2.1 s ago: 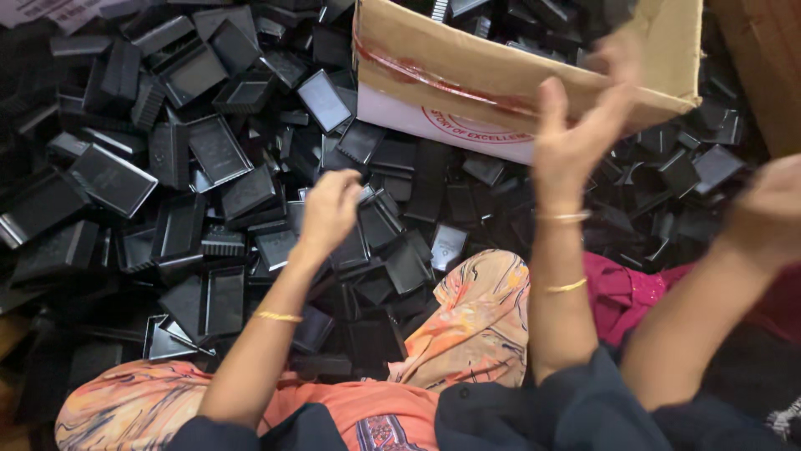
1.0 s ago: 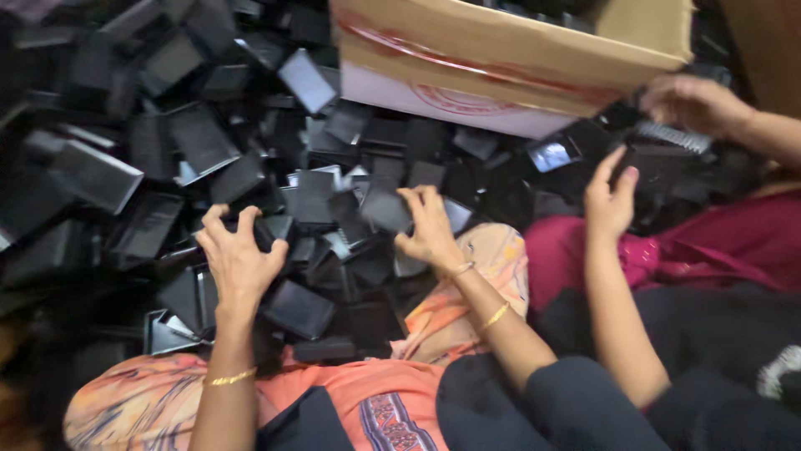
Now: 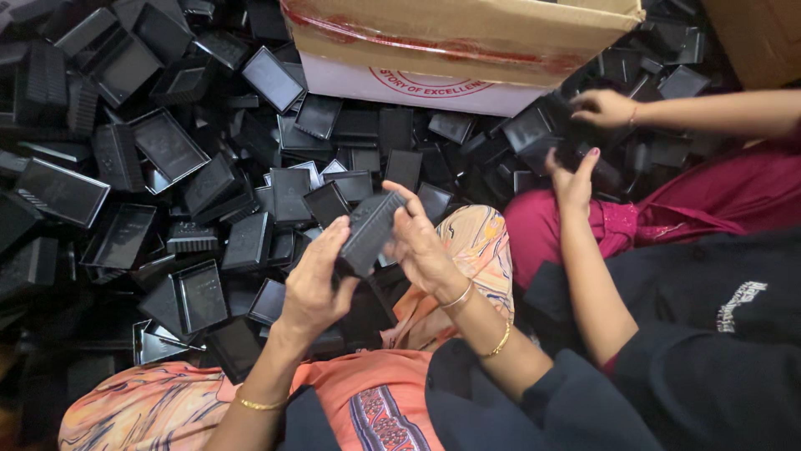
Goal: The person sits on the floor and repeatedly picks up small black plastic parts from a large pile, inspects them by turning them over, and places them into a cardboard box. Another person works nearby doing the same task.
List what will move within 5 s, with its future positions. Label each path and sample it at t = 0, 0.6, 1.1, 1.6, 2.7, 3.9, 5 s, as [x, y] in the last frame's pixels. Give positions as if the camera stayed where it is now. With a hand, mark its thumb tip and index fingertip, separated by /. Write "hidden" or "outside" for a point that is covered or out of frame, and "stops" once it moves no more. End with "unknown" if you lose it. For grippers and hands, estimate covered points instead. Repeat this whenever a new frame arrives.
black plastic case half: hidden hidden hidden [468, 162] [412, 195] hidden hidden
left hand: [356, 270]/[345, 228] [321, 232]/[306, 204] [413, 181]/[401, 157] [374, 161]/[379, 138] [413, 235]/[404, 182] [346, 199]/[331, 175] [404, 270]/[385, 221]
right hand: [397, 219]/[387, 186] [502, 11]/outside [466, 175]/[488, 172] [461, 181]/[477, 157] [422, 224]/[438, 155] [382, 195]/[384, 167] [446, 199]/[407, 177]

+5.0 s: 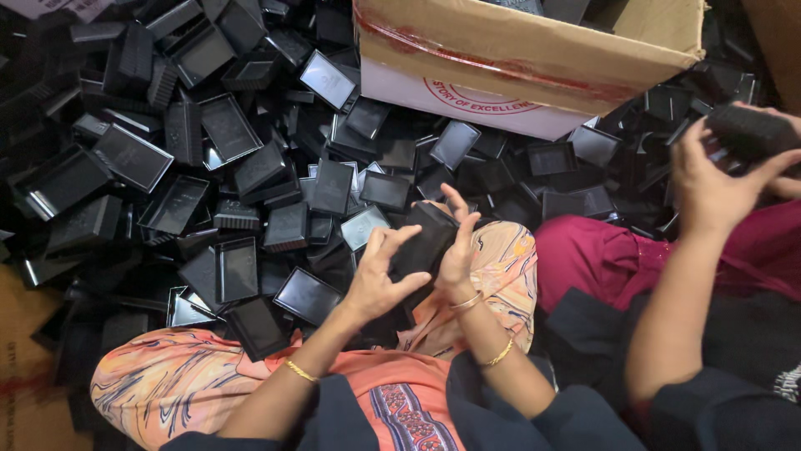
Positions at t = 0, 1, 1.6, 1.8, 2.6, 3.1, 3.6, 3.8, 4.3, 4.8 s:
black ribbed plastic case half: hidden hidden hidden hidden [226, 211] [302, 217] [360, 229] [377, 233] [388, 236] [394, 237]
black plastic case half: hidden hidden hidden hidden hidden [403, 218] [378, 223] [390, 230] [403, 232] [406, 227]
left hand: [426, 278]/[414, 227] [430, 261]/[417, 248] [334, 184]/[319, 166] [352, 204]/[331, 163] [247, 213]/[198, 191] [322, 236]/[300, 195] [380, 251]/[361, 207] [394, 260]/[370, 220] [401, 279]/[359, 198] [404, 273]/[383, 215]
right hand: [477, 215]/[441, 188] [489, 219]/[453, 229] [512, 92]/[519, 81] [384, 234]/[372, 215] [352, 244]/[359, 202] [423, 217]/[445, 158] [380, 249]/[375, 205] [389, 263]/[387, 216] [407, 273]/[410, 222] [427, 241]/[424, 203]

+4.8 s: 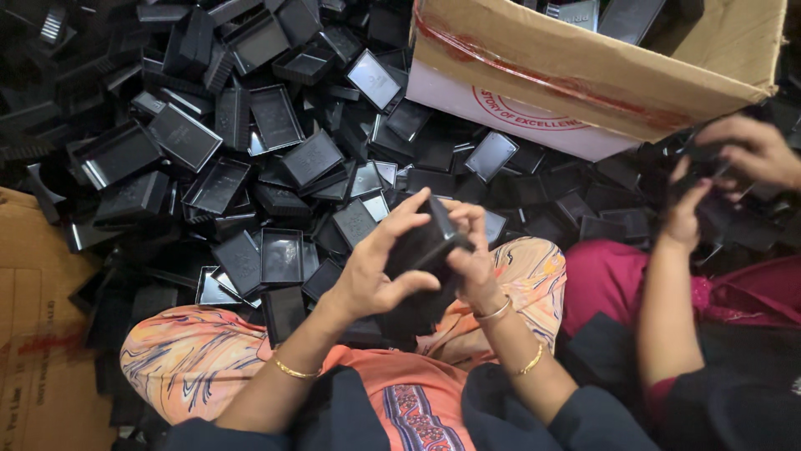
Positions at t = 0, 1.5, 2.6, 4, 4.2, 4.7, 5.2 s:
black plastic case half: [438, 236] [478, 246] [447, 231] [456, 236] [459, 233] [603, 37] hidden
black plastic case half: hidden [426, 223] [435, 241] [449, 239] [455, 235] [597, 37] hidden
left hand: [432, 282]/[418, 221] [423, 219]/[428, 194] [453, 261]/[432, 213] [450, 282]/[446, 228] [436, 267]/[432, 229] [384, 216]/[362, 186] [348, 234]/[332, 201]
right hand: [458, 252]/[457, 213] [523, 215]/[486, 204] [475, 245]/[464, 212] [485, 251]/[468, 212] [505, 224]/[460, 203] [661, 55]/[707, 42] [436, 255]/[442, 214]

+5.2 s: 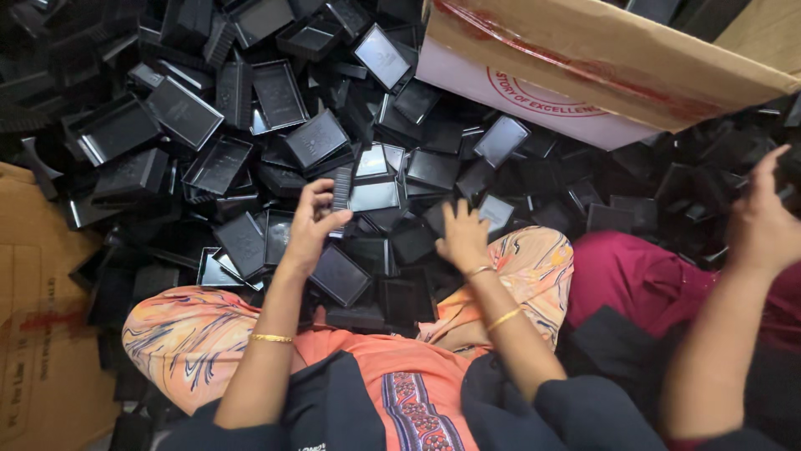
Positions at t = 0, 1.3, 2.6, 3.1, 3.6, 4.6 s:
black ribbed plastic case: [335, 194] [439, 174] hidden hidden hidden hidden
black plastic case: hidden hidden [419, 211] [428, 209] [569, 20] hidden
left hand: [352, 219]/[336, 184] [391, 213]/[390, 181] [418, 248]/[413, 201] [407, 241]/[408, 199] [365, 182]/[351, 151] [329, 192]/[349, 153]
right hand: [440, 242]/[447, 200] [501, 181]/[491, 156] [437, 247]/[463, 175] [442, 228]/[475, 164] [540, 94]/[573, 57] [431, 211]/[415, 161]

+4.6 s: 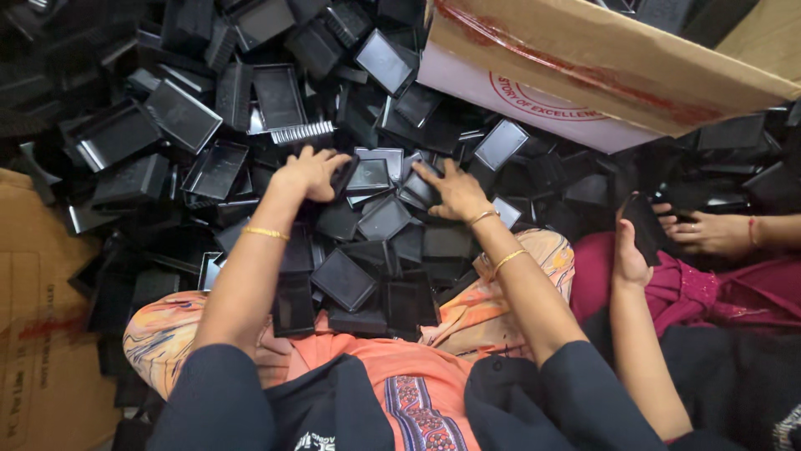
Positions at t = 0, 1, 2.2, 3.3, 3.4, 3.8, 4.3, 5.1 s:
black ribbed plastic case: [335, 175] [417, 215] [452, 188] hidden hidden hidden hidden hidden
black plastic case: hidden hidden hidden [413, 206] [414, 216] [422, 210] [656, 1] hidden
left hand: [330, 195]/[349, 155] [411, 235]/[402, 186] [402, 217]/[400, 192] [416, 234]/[404, 177] [420, 231]/[408, 184] [420, 241]/[422, 194] [344, 157]/[343, 129] [375, 176]/[328, 134]
right hand: [432, 213]/[415, 164] [434, 236]/[446, 178] [488, 186]/[492, 167] [414, 240]/[425, 184] [419, 241]/[446, 166] [438, 215]/[482, 154] [573, 64]/outside [413, 208]/[424, 162]

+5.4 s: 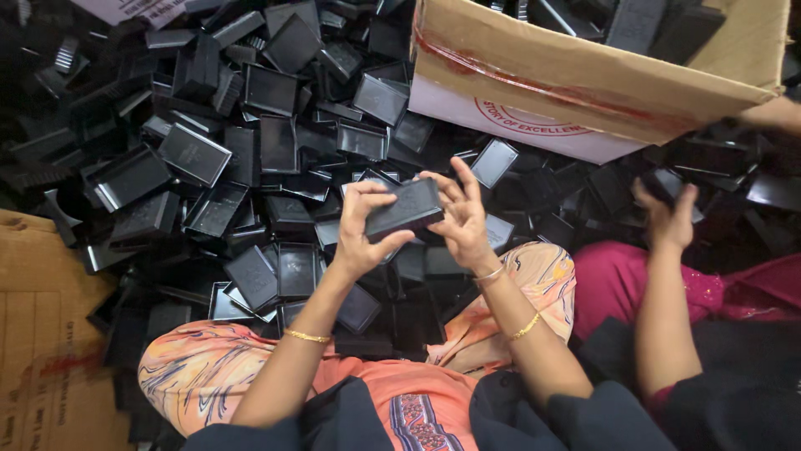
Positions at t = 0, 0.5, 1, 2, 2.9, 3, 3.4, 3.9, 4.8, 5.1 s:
black plastic case: hidden hidden hidden [327, 215] [396, 231] [396, 228] [399, 233] hidden hidden hidden
left hand: [408, 236]/[387, 198] [421, 254]/[407, 214] [405, 235]/[397, 204] [327, 233]/[302, 219] [391, 264]/[398, 226] [394, 263]/[401, 224] [390, 249]/[385, 218] [358, 156]/[358, 135] [392, 245]/[387, 186] [411, 256]/[398, 197]
right hand: [428, 229]/[455, 157] [442, 254]/[466, 155] [436, 228]/[434, 194] [459, 181]/[485, 159] [425, 258]/[440, 211] [425, 259]/[440, 204] [429, 246]/[426, 202] [510, 96]/[542, 74] [419, 257]/[426, 200] [434, 269]/[452, 188]

